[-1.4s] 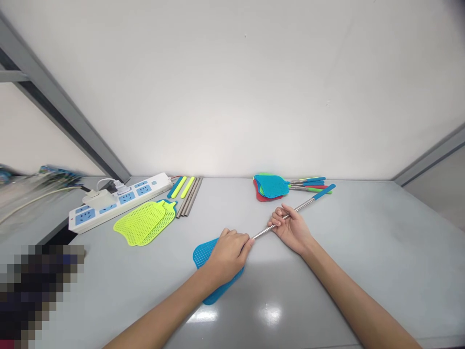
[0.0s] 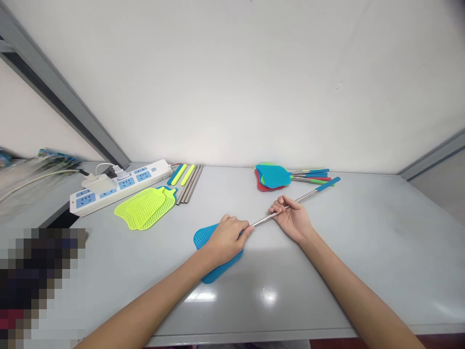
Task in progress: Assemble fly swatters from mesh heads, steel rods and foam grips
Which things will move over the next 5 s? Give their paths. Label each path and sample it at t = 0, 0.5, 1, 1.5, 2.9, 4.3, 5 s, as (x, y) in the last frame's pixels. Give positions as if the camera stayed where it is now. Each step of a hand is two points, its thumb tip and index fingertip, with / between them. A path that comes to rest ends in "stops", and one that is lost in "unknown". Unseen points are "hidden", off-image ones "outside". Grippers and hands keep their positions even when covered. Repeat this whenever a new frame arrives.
blue fly swatter with steel rod and blue grip: (262, 221) (262, 221) (262, 221) (262, 222) (260, 223) (280, 205) (282, 215)
left hand: (253, 228)/(246, 239) (253, 228)/(245, 239) (253, 229)/(246, 239) (253, 227)/(245, 240) (251, 231)/(245, 239) (225, 199)/(224, 194) (244, 218)/(246, 219)
right hand: (284, 197)/(286, 202) (287, 195)/(287, 196) (288, 195)/(288, 199) (286, 195)/(287, 199) (286, 197)/(286, 199) (312, 191)/(312, 195) (311, 195)/(314, 210)

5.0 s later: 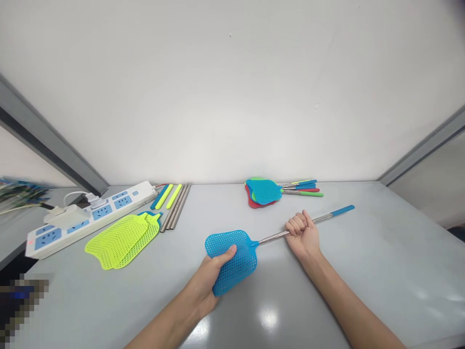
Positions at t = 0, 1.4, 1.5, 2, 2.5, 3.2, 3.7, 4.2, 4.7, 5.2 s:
blue fly swatter with steel rod and blue grip: (276, 236) (256, 228) (257, 227) (262, 219) (264, 226) (265, 232) (265, 233) (272, 227) stops
left hand: (236, 244)/(239, 243) (220, 230)/(220, 226) (219, 228)/(220, 224) (218, 223)/(221, 222) (220, 226)/(221, 228) (224, 235)/(223, 237) (225, 234)/(224, 235) (226, 233)/(231, 234) (225, 231)/(229, 232) (224, 230)/(228, 232)
right hand: (303, 211)/(307, 227) (279, 207)/(283, 220) (280, 207)/(284, 220) (294, 202)/(290, 206) (294, 207)/(295, 225) (293, 210)/(295, 230) (294, 211)/(295, 232) (303, 202)/(306, 224) (301, 200)/(304, 221) (298, 201)/(302, 220)

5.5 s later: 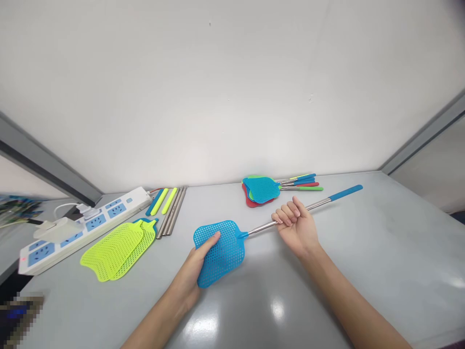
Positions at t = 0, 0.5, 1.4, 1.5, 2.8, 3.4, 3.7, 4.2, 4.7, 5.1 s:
blue fly swatter with steel rod and blue grip: (267, 226) (267, 225) (258, 222) (256, 219) (229, 230) (237, 243) (237, 250) (236, 253) (234, 251) (238, 255)
left hand: (221, 234)/(225, 234) (220, 234)/(225, 234) (211, 227)/(214, 226) (205, 224)/(211, 223) (207, 228)/(217, 227) (229, 242)/(231, 267) (229, 246)/(225, 273) (228, 245)/(224, 273) (227, 244)/(222, 271) (233, 248)/(228, 275)

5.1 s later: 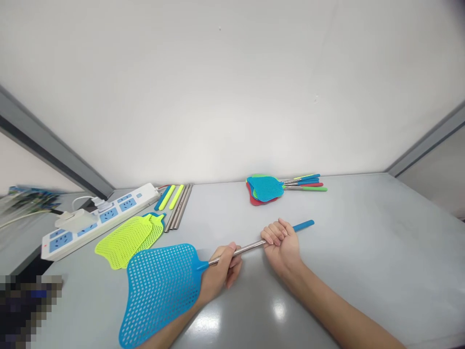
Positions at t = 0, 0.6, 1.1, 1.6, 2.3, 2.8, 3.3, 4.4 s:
blue fly swatter with steel rod and blue grip: (241, 250) (233, 238) (234, 240) (230, 235) (232, 236) (232, 236) (231, 236) (237, 243)
left hand: (237, 242)/(232, 268) (225, 228)/(225, 251) (229, 232)/(232, 248) (225, 227)/(228, 243) (230, 229)/(230, 248) (231, 229)/(229, 250) (207, 224)/(228, 249) (226, 235)/(227, 269)
right hand: (279, 219)/(285, 237) (280, 213)/(285, 227) (281, 214)/(287, 222) (282, 215)/(285, 217) (281, 213)/(284, 219) (280, 214)/(284, 219) (279, 215)/(283, 220) (282, 218)/(289, 233)

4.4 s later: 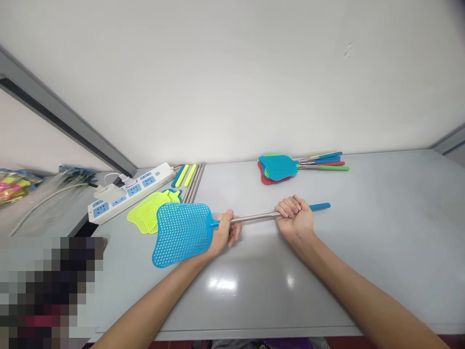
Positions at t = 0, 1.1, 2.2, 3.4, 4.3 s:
left hand: (235, 210)/(237, 240) (237, 209)/(238, 236) (240, 208)/(240, 234) (239, 208)/(241, 235) (228, 205)/(238, 226)
right hand: (293, 196)/(300, 211) (292, 192)/(300, 208) (290, 192)/(297, 205) stops

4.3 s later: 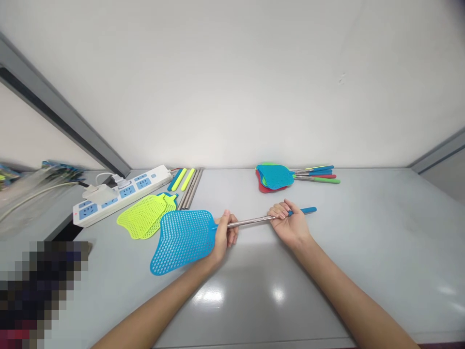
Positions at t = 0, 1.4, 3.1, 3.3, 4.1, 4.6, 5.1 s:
blue fly swatter with steel rod and blue grip: (243, 223) (251, 227) (257, 226) (256, 222) (249, 215) (255, 211) (255, 213)
left hand: (228, 211)/(237, 233) (243, 219)/(236, 240) unknown
right hand: (283, 201)/(291, 213) (292, 205)/(298, 221) (287, 203)/(293, 217) (289, 201)/(294, 215) (297, 199)/(295, 218) (301, 198)/(299, 216) (296, 200)/(298, 216)

